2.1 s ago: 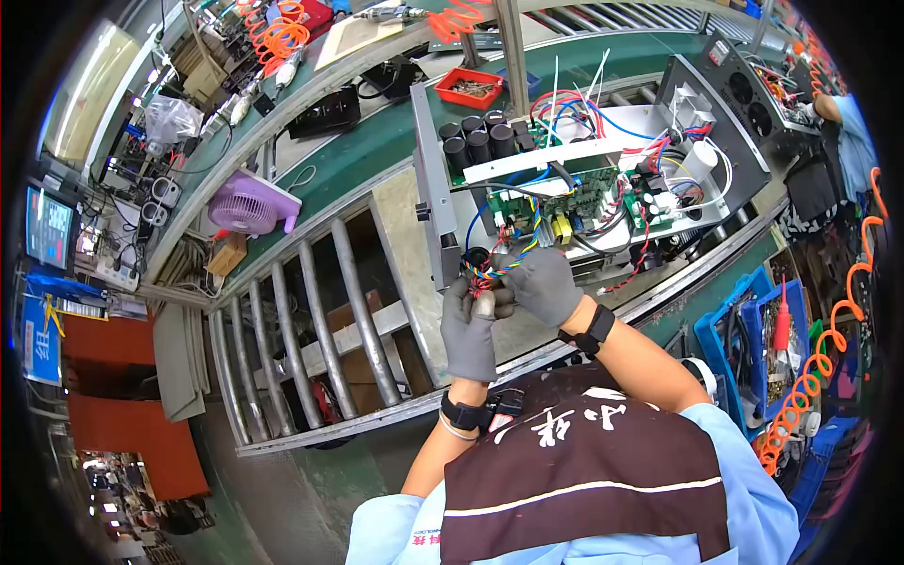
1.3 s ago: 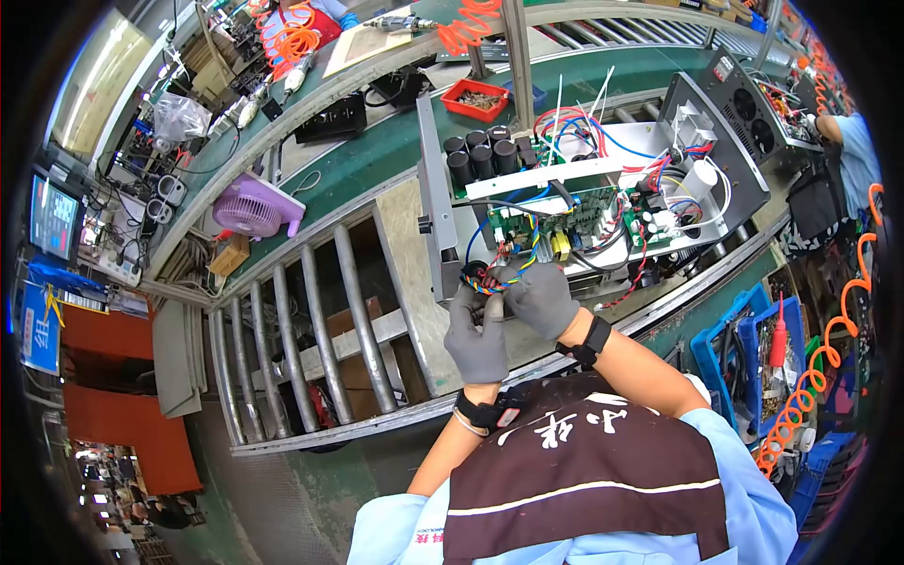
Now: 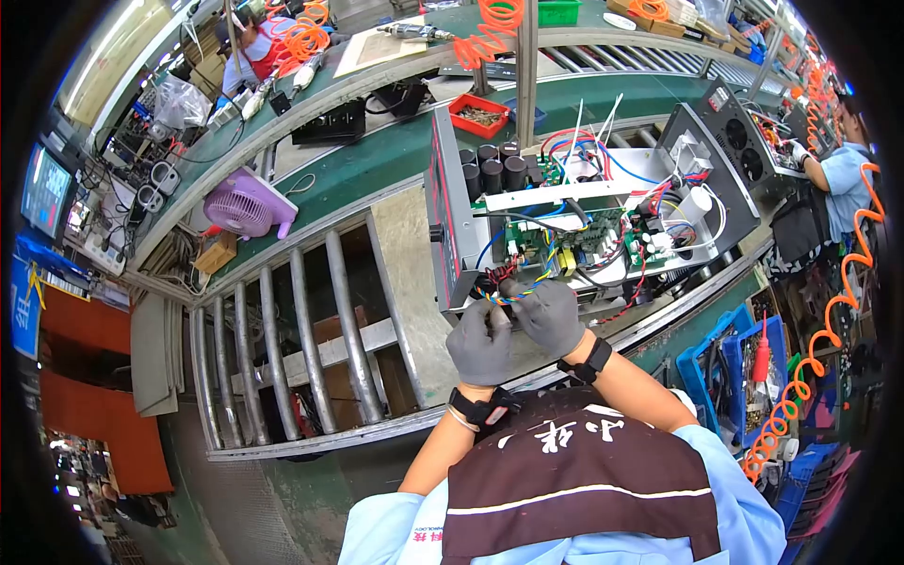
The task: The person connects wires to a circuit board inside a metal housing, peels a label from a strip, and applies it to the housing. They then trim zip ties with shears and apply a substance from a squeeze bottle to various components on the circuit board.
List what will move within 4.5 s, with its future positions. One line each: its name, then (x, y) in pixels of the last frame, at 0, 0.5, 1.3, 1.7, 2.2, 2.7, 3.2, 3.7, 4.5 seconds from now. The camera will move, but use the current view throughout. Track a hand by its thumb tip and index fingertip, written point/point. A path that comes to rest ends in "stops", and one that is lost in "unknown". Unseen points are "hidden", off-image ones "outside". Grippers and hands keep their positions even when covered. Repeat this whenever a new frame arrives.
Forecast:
left hand: (498, 311)/(491, 307) (518, 305)/(515, 291) (514, 296)/(515, 281) stops
right hand: (517, 302)/(509, 288) (522, 293)/(526, 286) (534, 297)/(528, 284) (533, 299)/(525, 288) stops

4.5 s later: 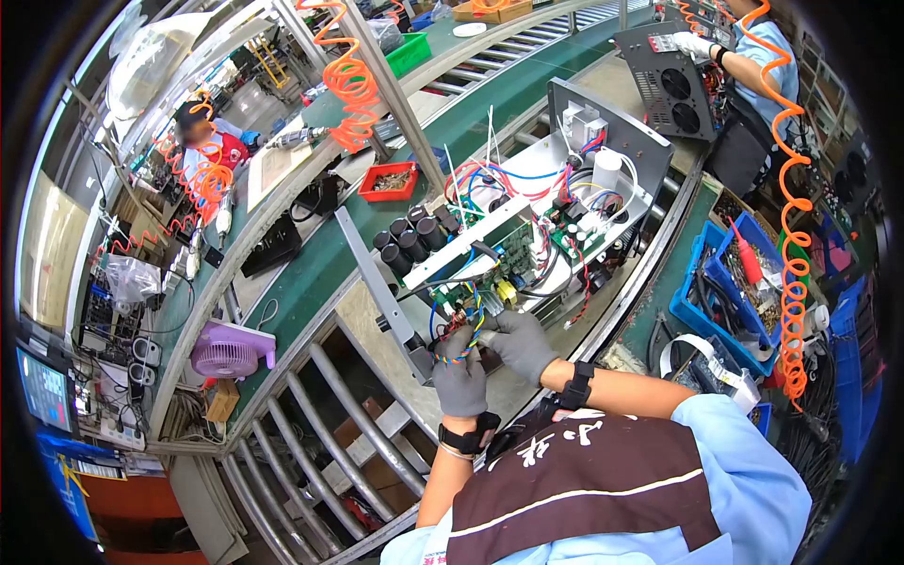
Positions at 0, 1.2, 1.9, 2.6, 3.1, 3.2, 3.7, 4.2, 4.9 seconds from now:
bundle of twisted colored wires: (462, 352) (459, 353) (462, 351) (457, 350) (455, 332) stops
dark-handled cutting pliers: (658, 339) (658, 339) (658, 339) (658, 339) (658, 339) (658, 339) (658, 339) (658, 329) (527, 367)
left hand: (470, 347)/(467, 328) (470, 350)/(467, 332) (470, 348)/(462, 330) (459, 344)/(444, 324) (474, 363)/(461, 348) (472, 366)/(461, 359) (486, 342)/(482, 350) (523, 387)/(519, 390) (553, 403)/(549, 395)
right hand: (482, 337)/(481, 331) (476, 348)/(487, 344) (483, 356)/(489, 354) (484, 357)/(491, 350) (592, 389)/(595, 382) (647, 377)/(650, 374) (667, 361)/(670, 354) (674, 319)/(672, 315) (544, 384)/(529, 356)

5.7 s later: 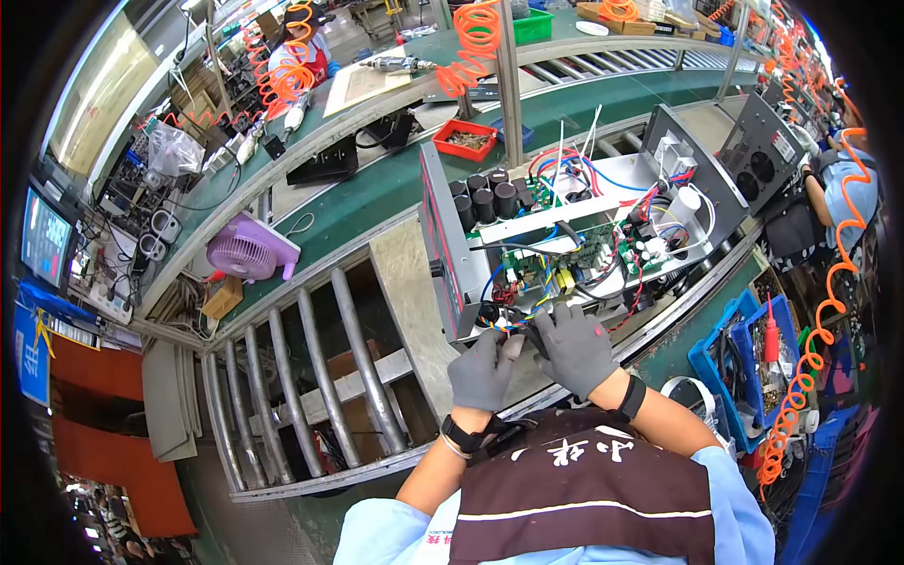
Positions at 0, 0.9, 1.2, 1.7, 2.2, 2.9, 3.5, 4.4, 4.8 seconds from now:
bundle of twisted colored wires: (508, 322) (521, 308) (521, 308) (521, 308) (521, 308) (521, 308) (521, 308) hidden hidden
dark-handled cutting pliers: (531, 336) (637, 377) (657, 390) (647, 403) (663, 374) (668, 376) hidden hidden hidden
white barcode label strip: (695, 387) (695, 387) (695, 387) (695, 387) (695, 387) (718, 424) (729, 391) (281, 416) (267, 376)
left hand: (517, 339)/(499, 338) (382, 424)/(379, 426) (314, 433)/(320, 433) (341, 367)/(340, 360) (511, 286)/(500, 256) (481, 281)/(486, 256) (687, 383)/(686, 348) (281, 420)/(291, 405) (258, 395)/(266, 377)
right hand: (550, 350)/(543, 312) (634, 400)/(631, 368) (651, 403)/(649, 383) (654, 378)/(642, 382) (665, 375)/(681, 370) (720, 446)/(732, 437) (749, 382)/(733, 370) (300, 404)/(294, 381) (277, 373)/(283, 340)

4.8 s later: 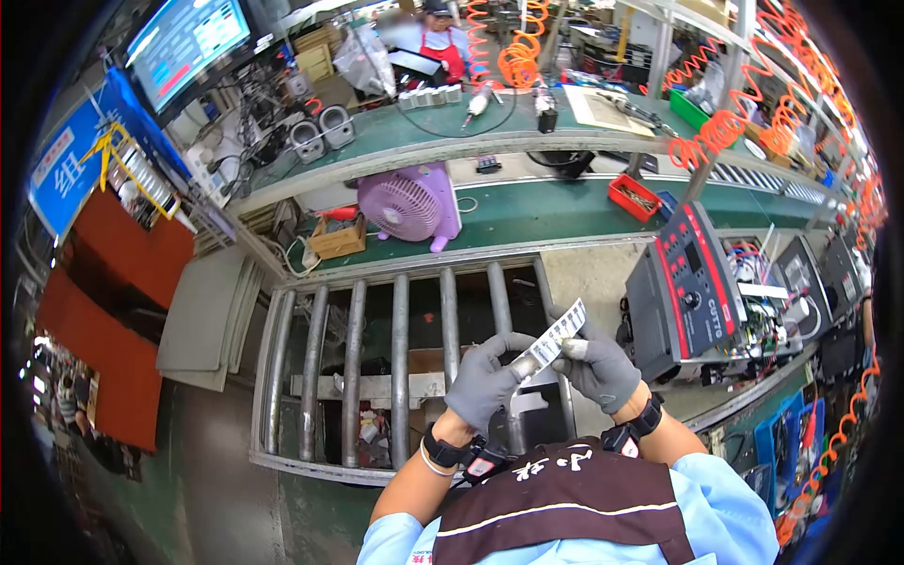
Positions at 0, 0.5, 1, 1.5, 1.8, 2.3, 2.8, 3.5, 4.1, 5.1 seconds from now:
white barcode label strip: (551, 343) (541, 318) (530, 293) (521, 287) (521, 284) (517, 275) (515, 282) (525, 293) (524, 291) (512, 290)
left hand: (537, 362)/(537, 345) (532, 325)/(533, 317) (513, 308)/(515, 295) (500, 293)/(504, 282) (499, 288)/(504, 276) (499, 274)/(504, 269) (494, 284)/(499, 280) (504, 294)/(507, 289) (506, 294)/(511, 290) (500, 275)/(508, 279)
right hand: (568, 344)/(553, 311) (557, 308)/(542, 304) (537, 292)/(530, 282) (529, 273)/(524, 268) (529, 269)/(525, 264) (519, 263)/(517, 257) (527, 278)/(515, 281) (532, 279)/(532, 275) (531, 275)/(526, 271) (523, 266)/(523, 267)

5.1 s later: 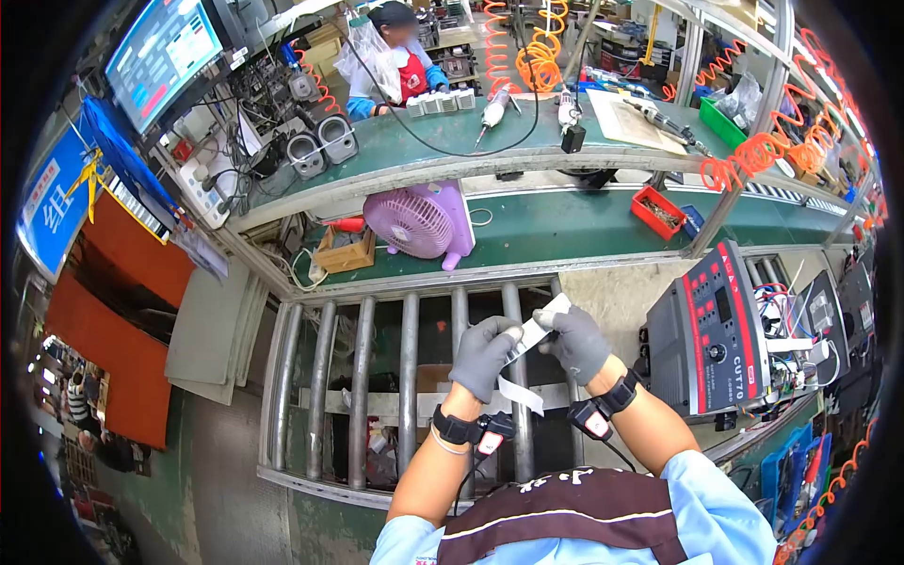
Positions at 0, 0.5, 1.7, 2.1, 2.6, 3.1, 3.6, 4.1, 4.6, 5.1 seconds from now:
white barcode label strip: (527, 335) (515, 334) (543, 188) (555, 237) (543, 427) (562, 467) (586, 461) (589, 467) (602, 439) (606, 439)
left hand: (514, 328)/(522, 329) (486, 326)/(502, 331) (439, 391)/(443, 389) (454, 397)/(448, 385) (530, 441)/(527, 427) (548, 471)/(546, 462) (572, 459)/(573, 454) (577, 447)/(588, 447) (587, 446)/(591, 439) (589, 445)/(594, 438)
right hand: (540, 314)/(539, 314) (545, 301)/(543, 302) (572, 172)/(568, 171) (556, 227)/(553, 225) (538, 427)/(541, 428) (560, 465)/(564, 466) (585, 463)/(589, 463) (599, 460)/(603, 457) (623, 433)/(606, 435) (624, 443)/(609, 435)

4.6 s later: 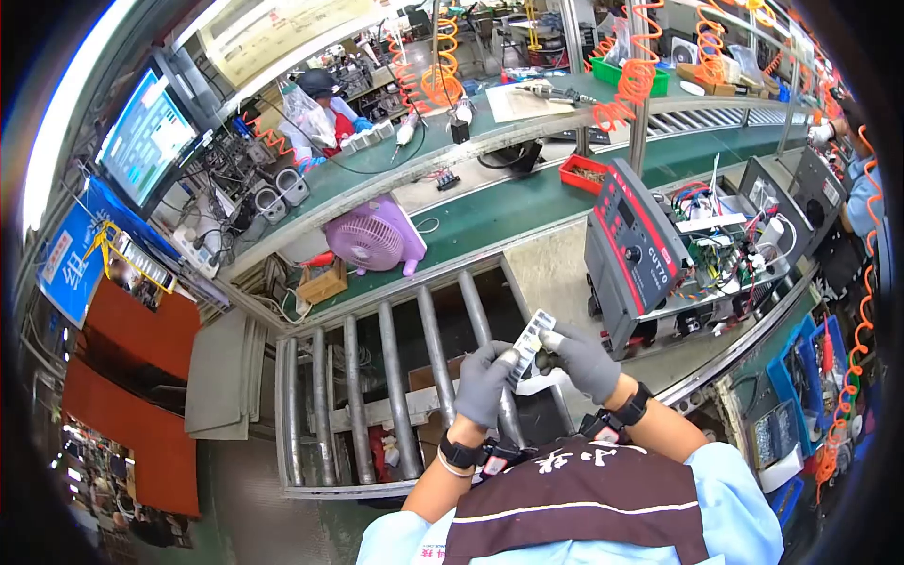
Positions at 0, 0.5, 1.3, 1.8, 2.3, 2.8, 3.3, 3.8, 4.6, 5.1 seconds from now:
white barcode label strip: (527, 347) (531, 347) (526, 346) (526, 349) (523, 344) (524, 341) (509, 331) (493, 297) (460, 181) (465, 187)
left hand: (513, 355)/(519, 352) (515, 354)/(523, 350) (513, 354)/(520, 349) (515, 353)/(523, 351) (511, 346)/(519, 345) (510, 346)/(517, 344) (498, 335)/(503, 328) (481, 301)/(482, 292) (429, 375)/(426, 372) (444, 353)/(442, 349)
right hand: (544, 337)/(532, 344) (548, 345)/(535, 344) (551, 338)/(537, 339) (538, 335)/(529, 336) (533, 328)/(525, 328) (529, 327)/(526, 327) (516, 310)/(510, 312) (498, 278)/(494, 281) (475, 159)/(473, 162) (479, 166)/(477, 168)

